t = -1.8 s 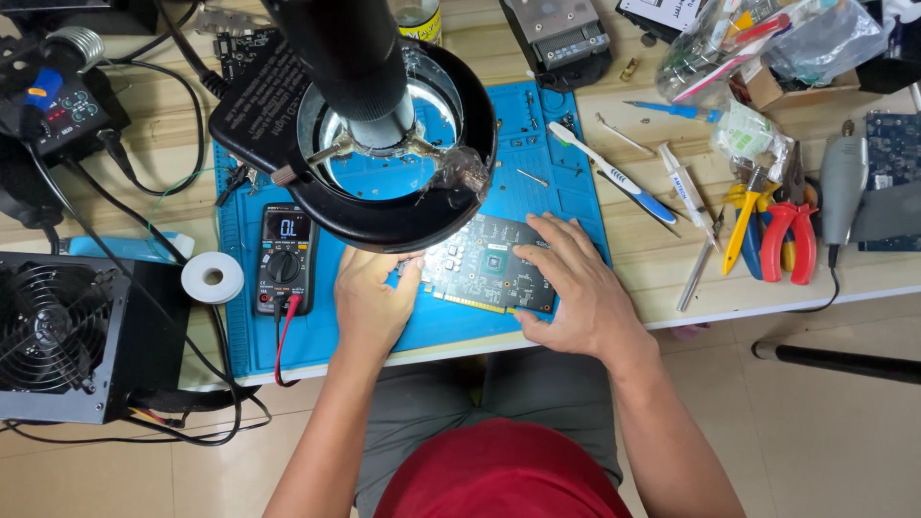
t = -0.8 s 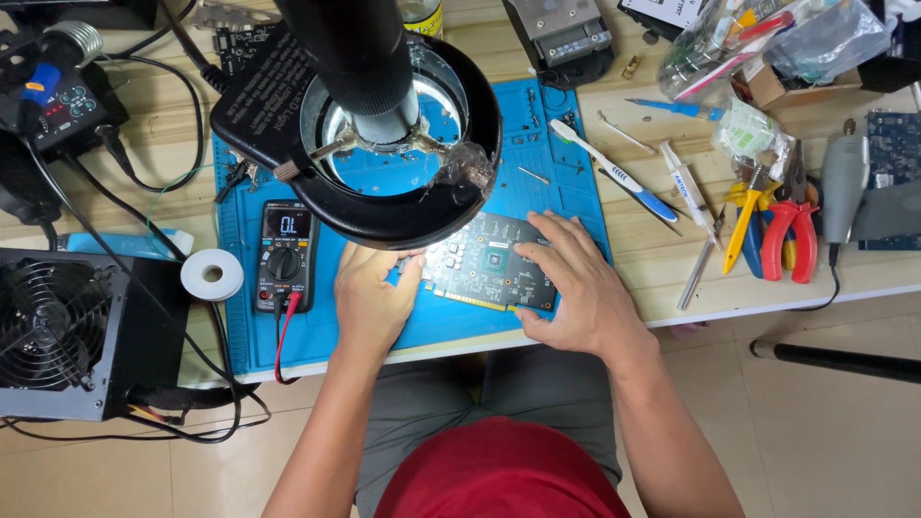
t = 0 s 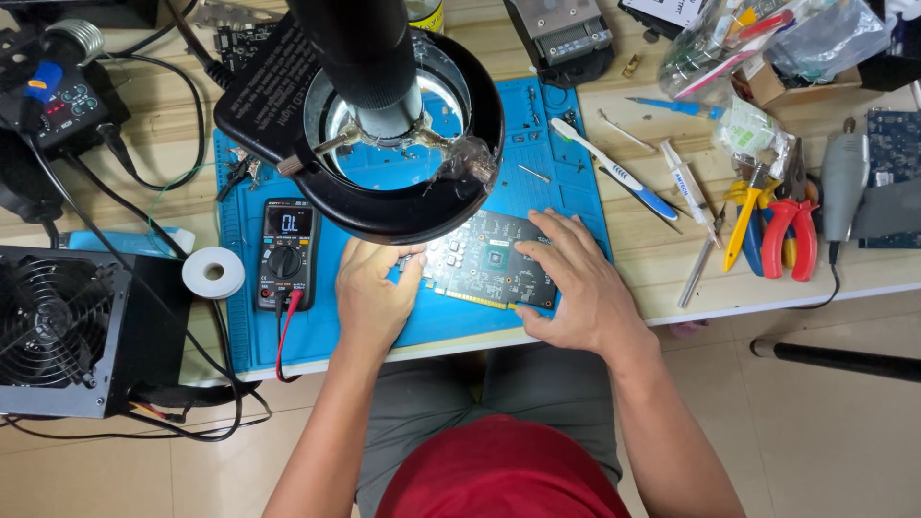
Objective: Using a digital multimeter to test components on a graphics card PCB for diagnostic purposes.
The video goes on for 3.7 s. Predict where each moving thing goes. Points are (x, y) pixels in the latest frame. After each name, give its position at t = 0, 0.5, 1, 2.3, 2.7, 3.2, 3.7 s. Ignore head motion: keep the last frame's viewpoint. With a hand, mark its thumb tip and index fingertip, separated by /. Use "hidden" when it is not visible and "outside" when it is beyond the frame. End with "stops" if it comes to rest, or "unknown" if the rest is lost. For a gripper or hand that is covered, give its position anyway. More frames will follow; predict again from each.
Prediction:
graphics card circuit board: (484, 256) (482, 257) (483, 257) (482, 256) (482, 255) (479, 246) (481, 233)
right hand: (520, 311)/(516, 248) (520, 311)/(516, 248) (519, 311)/(516, 248) (520, 312)/(516, 248) (519, 311)/(514, 250) outside outside

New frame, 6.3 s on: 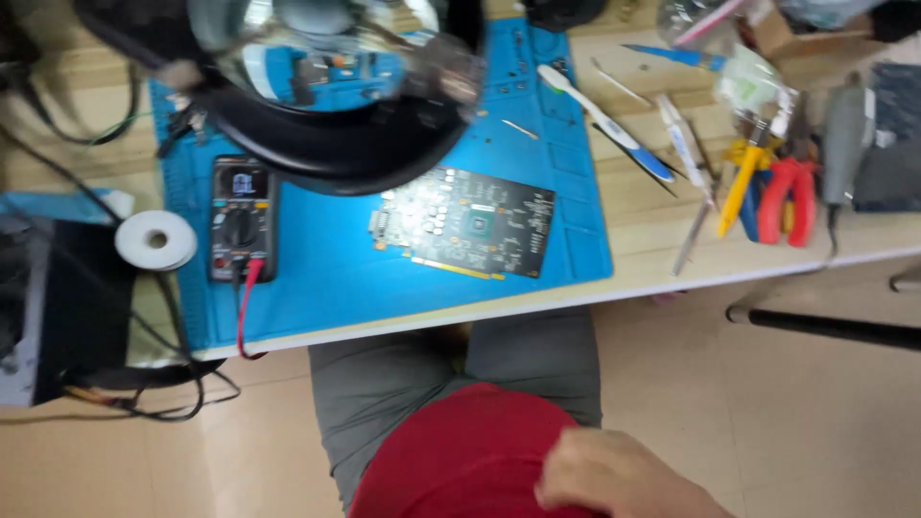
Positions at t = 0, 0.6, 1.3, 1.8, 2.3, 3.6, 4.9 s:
graphics card circuit board: (468, 223) (465, 217) (459, 238) (453, 236) (450, 225) stops
black multimeter probe: hidden hidden hidden hidden hidden (444, 368) (481, 408)
red multimeter probe: hidden hidden hidden hidden hidden (391, 384) (491, 401)
right hand: outside (595, 471)/(616, 473) (485, 285)/(522, 202) (487, 279)/(527, 215) (499, 284)/(518, 242) (486, 388)/(489, 393) (514, 441)/(516, 420)

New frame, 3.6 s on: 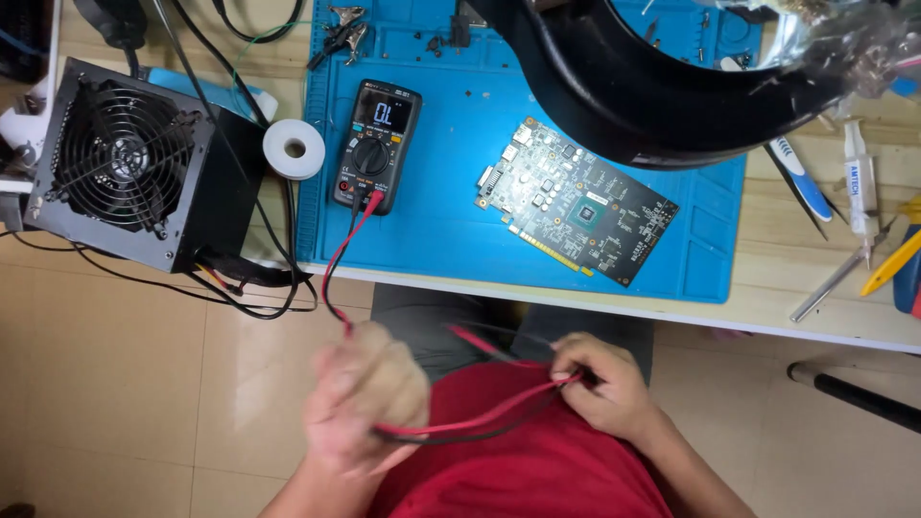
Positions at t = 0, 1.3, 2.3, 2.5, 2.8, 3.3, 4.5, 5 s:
black multimeter probe: (535, 342) (573, 393) (408, 160) (418, 162) (450, 167) (455, 168) (454, 166) (469, 162)
red multimeter probe: (479, 342) (586, 390) outside (835, 238) (697, 182) (532, 174) (554, 160) (648, 68)
left hand: (357, 365)/(348, 385) (582, 404)/(609, 350) (407, 155)/(430, 145) (425, 159)/(437, 147) (472, 162)/(471, 155) (469, 163)/(475, 154) (469, 160)/(476, 148) (477, 160)/(484, 140)
right hand: (558, 372)/(559, 378) (591, 432)/(602, 415) outside/(892, 307) outside (639, 238)/(645, 222) (524, 140)/(520, 106) (531, 124)/(533, 120) (607, 101)/(612, 113)

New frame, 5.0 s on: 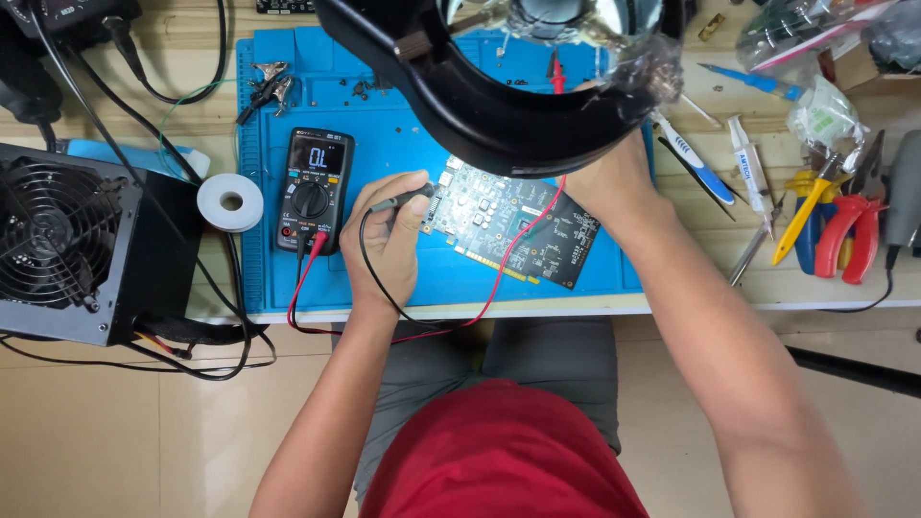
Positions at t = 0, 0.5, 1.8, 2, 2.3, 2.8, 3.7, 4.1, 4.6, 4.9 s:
black multimeter probe: (409, 196) (397, 201) (374, 206) (376, 206) (389, 207) (394, 228) hidden hidden hidden hidden
red multimeter probe: (558, 94) (536, 110) (551, 153) (557, 160) (525, 117) (551, 172) (560, 172) (547, 165) stops
left hand: (416, 193)/(420, 174) (425, 193)/(430, 185) (405, 194)/(415, 205) (408, 196)/(418, 209) (413, 193)/(417, 179) (400, 206)/(411, 205) (402, 203)/(414, 204) (405, 203)/(419, 203) (412, 196)/(426, 199) (412, 198)/(427, 200)
right hand: (529, 126)/(535, 136) (538, 152)/(549, 175) (563, 141)/(543, 140) (557, 157)/(557, 164) (534, 170)/(541, 172) (517, 166)/(509, 163) (502, 179)/(504, 180) (498, 182)/(500, 181) (494, 175)/(496, 175) (495, 175)/(497, 173)

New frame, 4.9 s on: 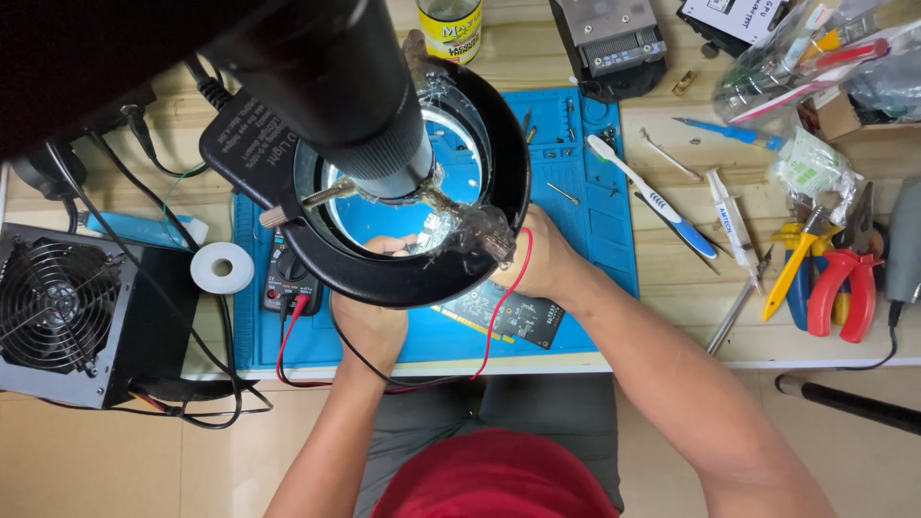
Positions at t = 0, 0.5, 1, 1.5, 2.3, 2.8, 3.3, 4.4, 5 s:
red multimeter probe: (509, 232) (510, 231) (513, 229) (513, 229) (520, 247) (528, 255) (528, 250) (526, 233) (526, 235)
left hand: (386, 258)/(402, 258) (388, 255)/(406, 257) (390, 254)/(408, 257) (392, 250)/(411, 256) (388, 248)/(409, 255) (378, 262)/(400, 266) (380, 259)/(400, 259) (374, 261)/(392, 287) (371, 265)/(392, 288)

